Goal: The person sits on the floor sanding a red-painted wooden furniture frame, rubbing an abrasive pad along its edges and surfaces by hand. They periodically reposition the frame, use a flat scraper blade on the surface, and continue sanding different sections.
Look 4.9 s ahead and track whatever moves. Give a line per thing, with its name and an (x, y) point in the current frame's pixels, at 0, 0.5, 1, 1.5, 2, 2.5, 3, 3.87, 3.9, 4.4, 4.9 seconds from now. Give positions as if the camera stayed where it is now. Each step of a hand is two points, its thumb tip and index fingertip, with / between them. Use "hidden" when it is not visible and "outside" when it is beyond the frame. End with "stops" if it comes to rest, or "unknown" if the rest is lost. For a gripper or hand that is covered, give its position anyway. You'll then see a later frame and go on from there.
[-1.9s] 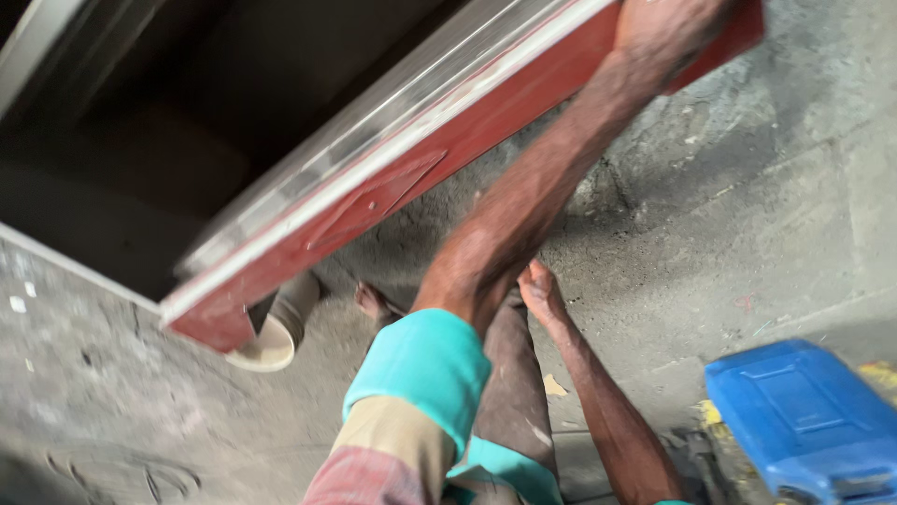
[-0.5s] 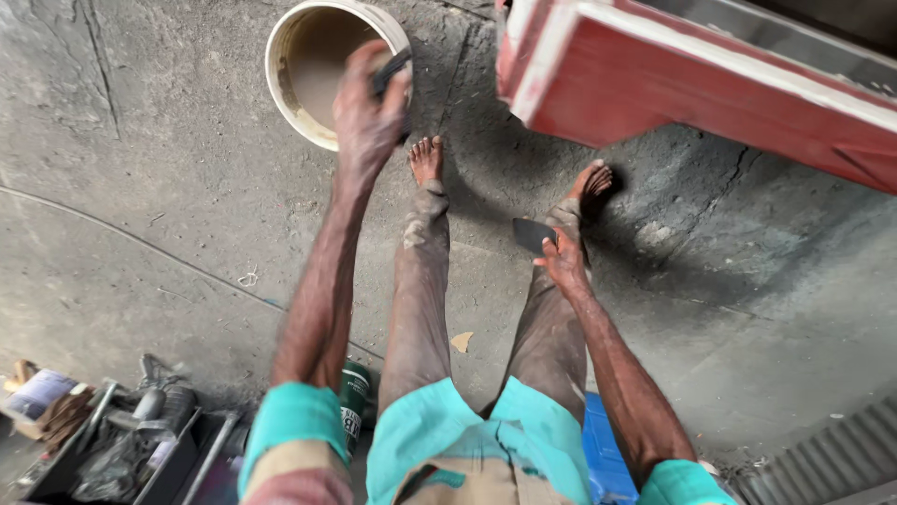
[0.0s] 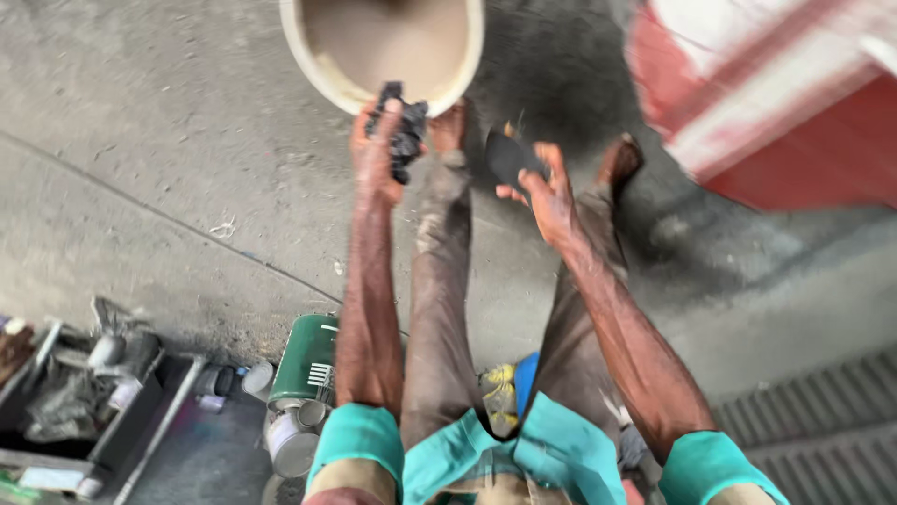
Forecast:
dark wet rag: (401, 132) (412, 84) (432, 190) (787, 245) (699, 144) (674, 131) (675, 124) (658, 86) (658, 77) (632, 85) (634, 75)
dark sandpaper piece: (510, 159) (576, 141) (676, 116) (843, 72) hidden hidden hidden hidden hidden hidden hidden
left hand: (392, 103)/(384, 94) (407, 20)/(413, 34) (440, 168)/(441, 165) (820, 246)/(834, 222) (720, 141)/(706, 119) (680, 121)/(663, 100) (675, 111)/(660, 93) (671, 75)/(646, 58) (667, 75)/(641, 57) (648, 66)/(614, 46) (636, 63)/(606, 41)
right hand: (515, 165)/(519, 140) (412, 48)/outside (496, 197)/(497, 155) (779, 149)/(830, 109) (792, 118)/(819, 64) (790, 117)/(828, 62) (786, 123)/(849, 74) (763, 137)/(803, 93) (759, 140)/(801, 93) (758, 152)/(802, 110) (778, 167)/(830, 124)

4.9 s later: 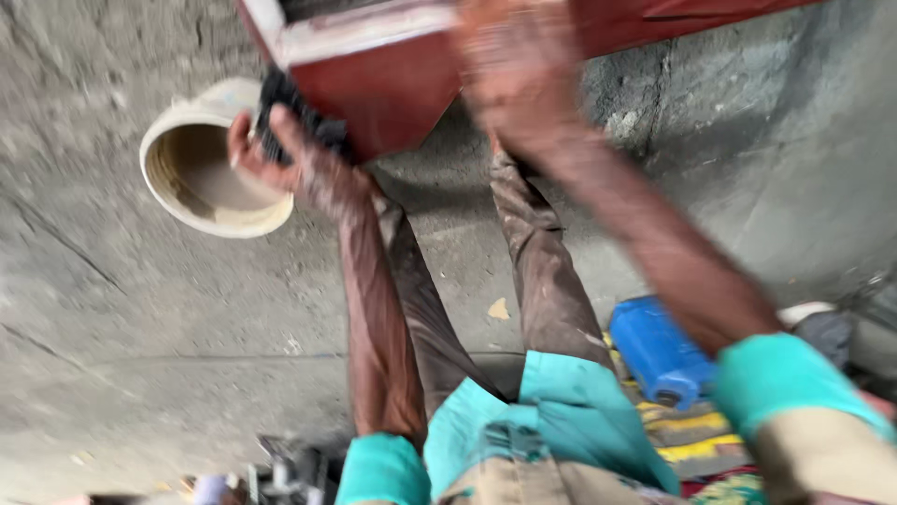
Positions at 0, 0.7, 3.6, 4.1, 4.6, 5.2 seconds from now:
dark wet rag: (294, 121) (622, 50) outside outside outside (367, 197)
left hand: (279, 119)/(255, 122) (644, 37)/(634, 16) (743, 7)/outside (746, 13)/outside (749, 18)/outside (371, 177)/(357, 181)
right hand: (495, 70)/(478, 24) (728, 14)/(728, 33) unknown

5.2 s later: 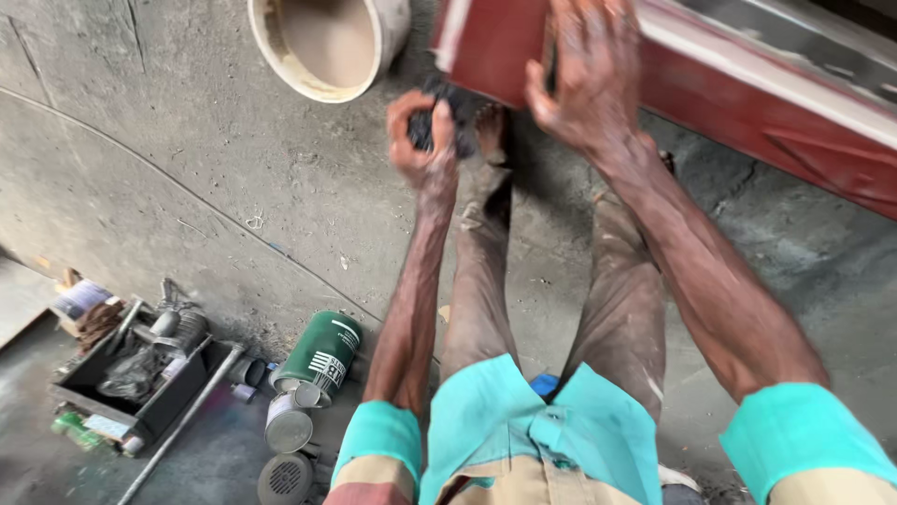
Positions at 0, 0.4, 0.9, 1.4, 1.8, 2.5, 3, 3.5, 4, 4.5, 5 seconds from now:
dark wet rag: (432, 123) (470, 26) (469, 38) (466, 37) (468, 47) (461, 43) (449, 46) (424, 35) (395, 34) (415, 43) (430, 41)
dark sandpaper piece: (552, 56) (557, 52) (563, 46) (534, 35) hidden hidden (662, 103) (760, 89) hidden hidden hidden
left hand: (447, 109)/(434, 104) (479, 4)/(467, 6) (481, 8)/(469, 18) (480, 14)/(465, 14) (481, 17)/(468, 20) (470, 21)/(459, 19) (454, 26)/(447, 24) (421, 16)/(415, 17) (390, 9)/(387, 12) (413, 19)/(409, 23) (431, 20)/(426, 24)
right hand: (547, 71)/(568, 3) (534, 49)/outside (543, 43)/outside (538, 52)/outside (536, 48)/outside (537, 49)/outside (626, 109)/(651, 50) (698, 142)/(720, 88) (620, 115)/(622, 64) (493, 90)/(524, 36) (500, 76)/(540, 18)

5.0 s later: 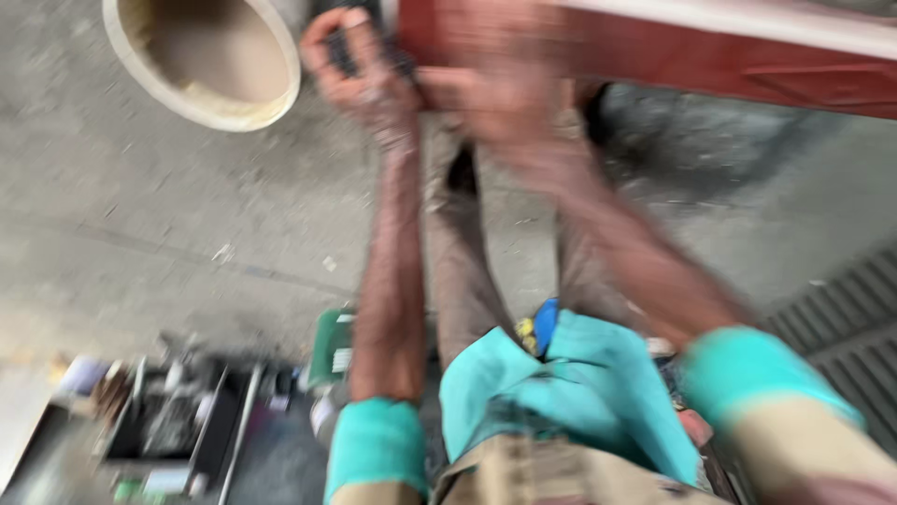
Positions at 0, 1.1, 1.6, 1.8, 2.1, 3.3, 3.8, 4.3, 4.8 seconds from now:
dark wet rag: (356, 45) hidden hidden hidden (186, 70) hidden (195, 67) (206, 59) (217, 53)
right hand: (448, 69)/outside (833, 114)/(895, 71) outside outside outside unknown

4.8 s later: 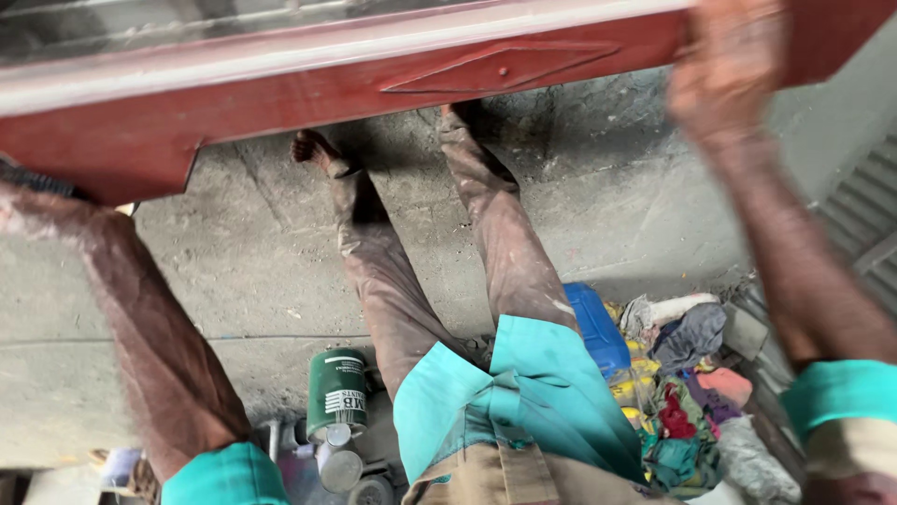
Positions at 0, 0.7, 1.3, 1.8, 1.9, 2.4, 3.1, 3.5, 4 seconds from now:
dark wet rag: (36, 182) (99, 152) (131, 130) (122, 133) (129, 132) (142, 129) (136, 131) (137, 133) (123, 130)
dark sandpaper piece: hidden (505, 40) (221, 96) (202, 104) (199, 106) (199, 104) (185, 111) (218, 111) (145, 138)
left hand: outside (26, 142)/(28, 131) (100, 107)/(111, 111) (104, 115)/(101, 112) (108, 114)/(112, 111) (121, 106)/(129, 110) (122, 108)/(119, 109) (117, 112)/(120, 115) (110, 114)/(111, 114)
right hand: (709, 47)/outside (489, 81)/(502, 13) (200, 102)/(144, 39) (170, 111)/(118, 58) (184, 107)/(136, 59) (178, 102)/(130, 44) (184, 108)/(145, 50) (183, 108)/(143, 43) (165, 133)/(113, 75)

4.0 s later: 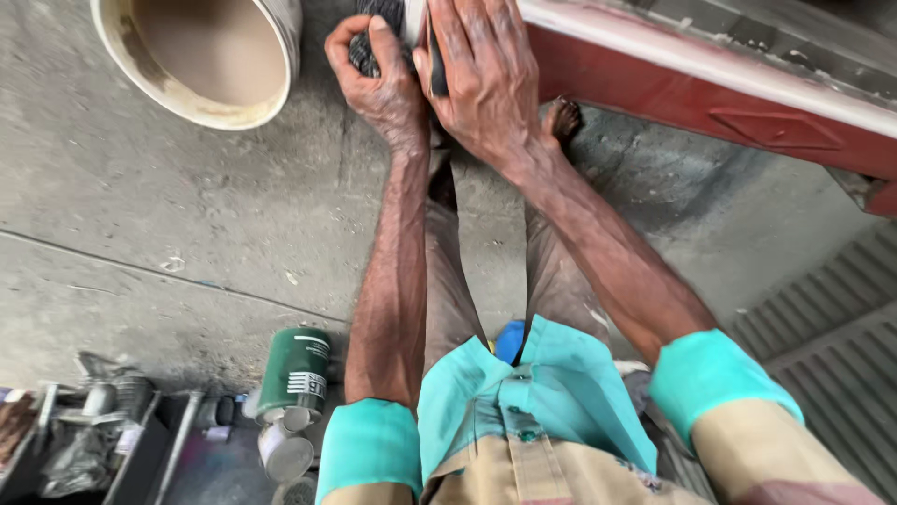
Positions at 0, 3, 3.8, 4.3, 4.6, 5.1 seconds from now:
dark wet rag: (373, 42) hidden hidden hidden (317, 33) (393, 44)
dark sandpaper piece: (437, 63) hidden hidden (827, 136) (626, 62) (534, 50)
right hand: (452, 66)/outside (885, 197)/(895, 196) unknown

